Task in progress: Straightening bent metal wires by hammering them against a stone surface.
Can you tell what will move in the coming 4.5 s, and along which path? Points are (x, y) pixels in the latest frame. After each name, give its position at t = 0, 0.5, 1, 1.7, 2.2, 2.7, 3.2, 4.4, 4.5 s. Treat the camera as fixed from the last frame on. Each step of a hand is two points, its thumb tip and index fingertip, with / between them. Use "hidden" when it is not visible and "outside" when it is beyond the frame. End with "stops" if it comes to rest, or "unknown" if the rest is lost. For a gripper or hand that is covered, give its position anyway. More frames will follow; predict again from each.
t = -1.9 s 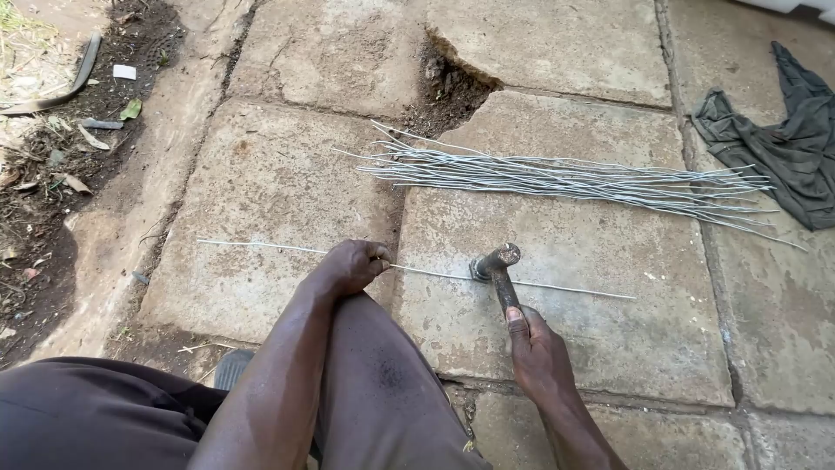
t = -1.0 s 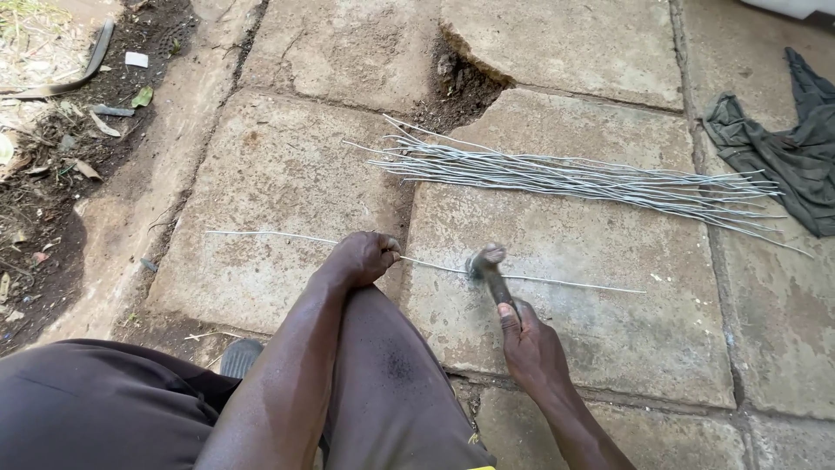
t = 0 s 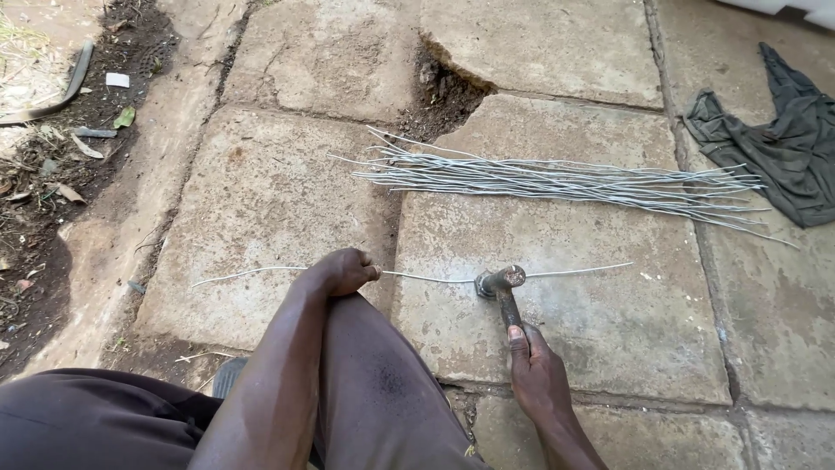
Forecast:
single silver metal wire: (412, 275) (404, 277) (403, 277) (415, 278) (421, 280) (434, 278) (438, 278) (476, 282) (477, 281)
ball-peen hammer: (509, 308) (514, 307) (495, 294) (470, 294) (473, 293) (478, 302) (535, 310) (501, 301) (502, 299)
left hand: (377, 274)/(365, 286) (384, 274)/(374, 284) (386, 274)/(374, 287) (394, 275)/(384, 286) (381, 275)/(384, 278) (390, 275)/(388, 278) (392, 276)/(389, 279) (380, 272)/(374, 280) (383, 272)/(379, 279)
right hand: (516, 334)/(517, 322) (522, 329)/(514, 331) (502, 317)/(504, 303) (476, 318)/(480, 300) (479, 316)/(479, 303) (485, 325)/(486, 313) (544, 331)/(542, 323) (509, 326)/(512, 312) (510, 323)/(514, 309)

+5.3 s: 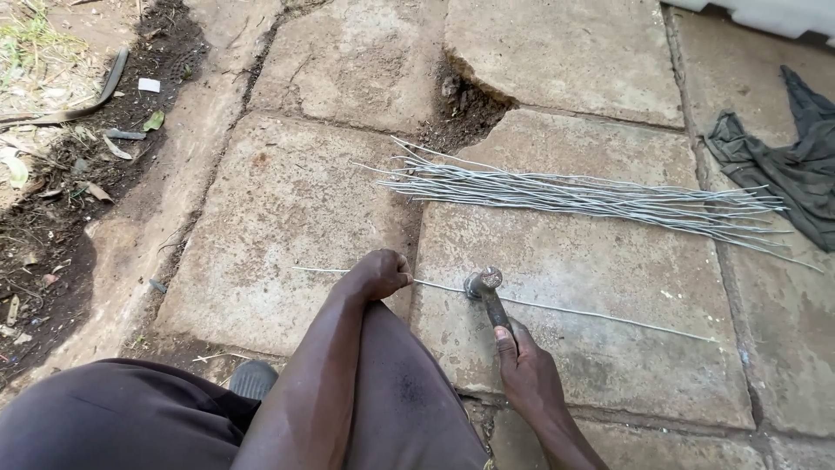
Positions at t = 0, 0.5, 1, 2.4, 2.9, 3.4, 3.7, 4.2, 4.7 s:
ball-peen hammer: (496, 311) (497, 309) (498, 302) (550, 320) (518, 307) (515, 313) (522, 320) (530, 331) (534, 325)
right hand: (501, 334)/(503, 315) (505, 329)/(505, 315) (508, 326)/(505, 316) (557, 345)/(556, 334) (527, 331)/(524, 318) (525, 338)/(521, 320) (530, 344)/(527, 329) (537, 358)/(535, 337) (543, 350)/(540, 332)

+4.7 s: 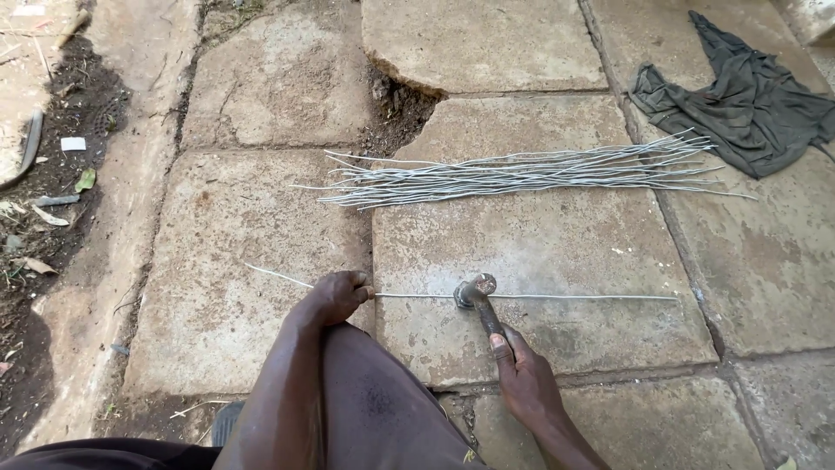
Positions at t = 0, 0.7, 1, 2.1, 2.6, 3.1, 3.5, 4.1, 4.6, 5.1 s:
single silver metal wire: (458, 296) (464, 298) (452, 292) (448, 287) (448, 287) (447, 285) (449, 284) (448, 281) (450, 278) (446, 273)
ball-peen hammer: (488, 317) (486, 318) (490, 319) (575, 306) (556, 304) (542, 300) (543, 293) (541, 330) (538, 322) (519, 295)
right hand: (498, 341)/(496, 323) (494, 342)/(494, 328) (495, 342)/(501, 333) (582, 327)/(579, 322) (565, 323)/(563, 316) (549, 318)/(546, 313) (548, 313)/(548, 301) (551, 353)/(542, 345) (546, 346)/(538, 339) (526, 318)/(525, 305)

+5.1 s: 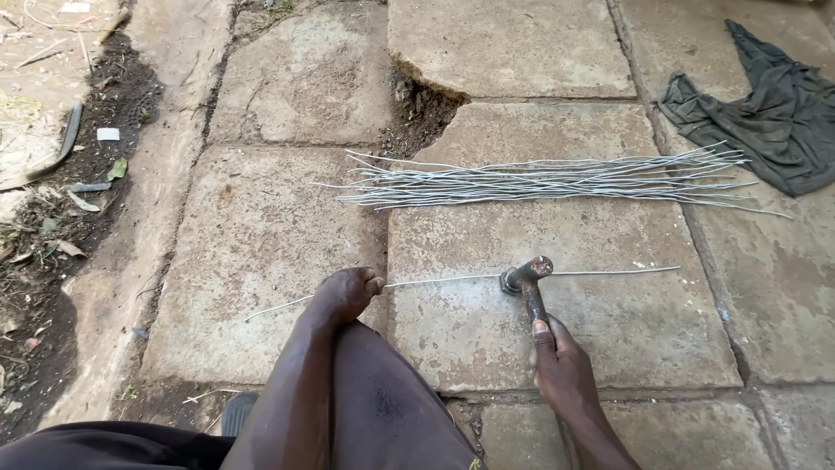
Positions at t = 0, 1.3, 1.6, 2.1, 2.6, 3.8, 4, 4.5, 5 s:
single silver metal wire: (459, 277) (471, 291) (476, 290) (474, 293) (470, 292) (485, 294) (486, 292) (398, 298) (378, 287)
ball-peen hammer: (534, 303) (542, 314) (562, 309) (493, 310) (493, 320) (598, 368) (600, 367) (599, 365) (578, 340)
left hand: (379, 279)/(374, 295) (381, 283)/(375, 298) (382, 285)/(377, 291) (381, 288)/(375, 298) (386, 287)/(378, 293) (482, 293)/(473, 297) (490, 284)/(481, 291) (396, 298)/(398, 298) (374, 293)/(373, 294)
right hand: (540, 327)/(539, 314) (548, 340)/(553, 316) (566, 338)/(561, 323) (500, 333)/(502, 318) (502, 345)/(499, 326) (606, 397)/(602, 389) (608, 396)/(607, 383) (607, 394)/(607, 382) (588, 367)/(578, 361)

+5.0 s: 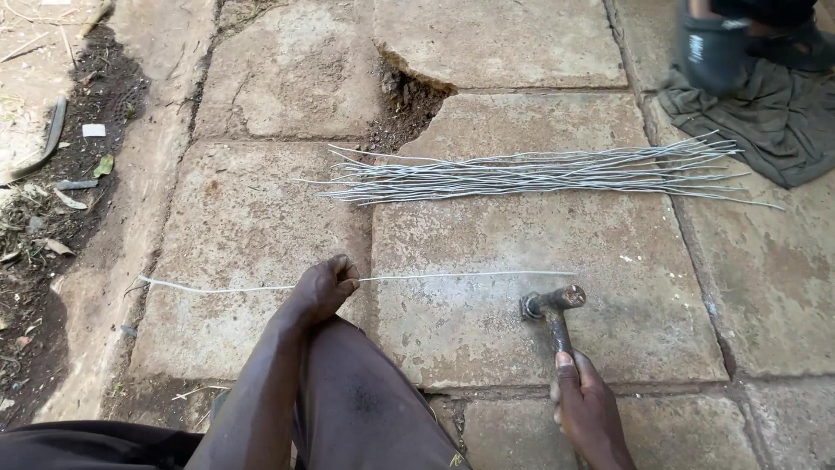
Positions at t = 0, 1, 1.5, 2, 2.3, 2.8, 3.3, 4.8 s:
single silver metal wire: (357, 279) (346, 289) (346, 292) (344, 255) (289, 237) (163, 196) (220, 260) (278, 267)
ball-peen hammer: (558, 333) (523, 305) (569, 303) (561, 366) (562, 368) (556, 366) (562, 354) (512, 335)
left hand: (354, 286)/(352, 287) (353, 295)/(353, 291) (356, 298)/(355, 296) (352, 256)/(355, 249) (206, 83)/(221, 76) (220, 204)/(214, 195) (244, 249)/(262, 254) (285, 266)/(289, 255)
right hand: (566, 360)/(558, 354) (530, 331)/(528, 319) (574, 327)/(572, 317) (568, 398)/(564, 382) (570, 400)/(565, 386) (563, 397)/(557, 391) (576, 387)/(560, 393) (518, 360)/(513, 361)

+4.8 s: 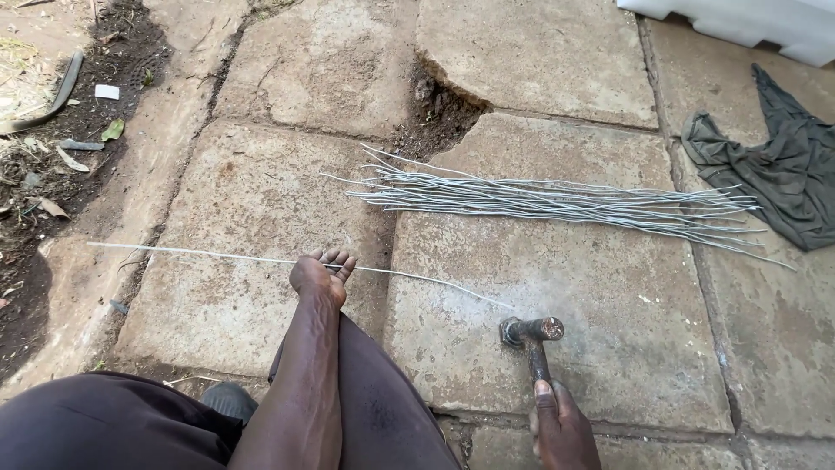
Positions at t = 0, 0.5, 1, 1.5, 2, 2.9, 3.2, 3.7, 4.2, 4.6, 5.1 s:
single silver metal wire: (305, 262) (288, 236) (314, 250) (298, 262) (305, 263) (338, 279) (332, 274) (322, 252) (325, 250) (320, 246) (313, 239)
ball-peen hammer: (538, 362) (534, 362) (531, 361) (538, 366) (535, 360) (501, 333) (493, 333) (483, 319) (482, 330) (496, 335) (466, 319)
left hand: (313, 263)/(317, 252) (321, 243)/(315, 232) (317, 243)/(321, 237) (316, 263)/(320, 258) (321, 259)/(327, 249) (339, 271)/(342, 259) (313, 270)/(331, 263) (300, 251)/(325, 257) (301, 242)/(323, 251) stops
right hand: (544, 388)/(534, 388) (540, 388)/(529, 395) (536, 387)/(524, 386) (542, 394)/(528, 398) (541, 389)/(527, 394) (513, 359)/(505, 356) (504, 360)/(496, 357) (494, 344)/(488, 340) (494, 356)/(491, 343) (512, 362)/(501, 364) (475, 342)/(474, 334)

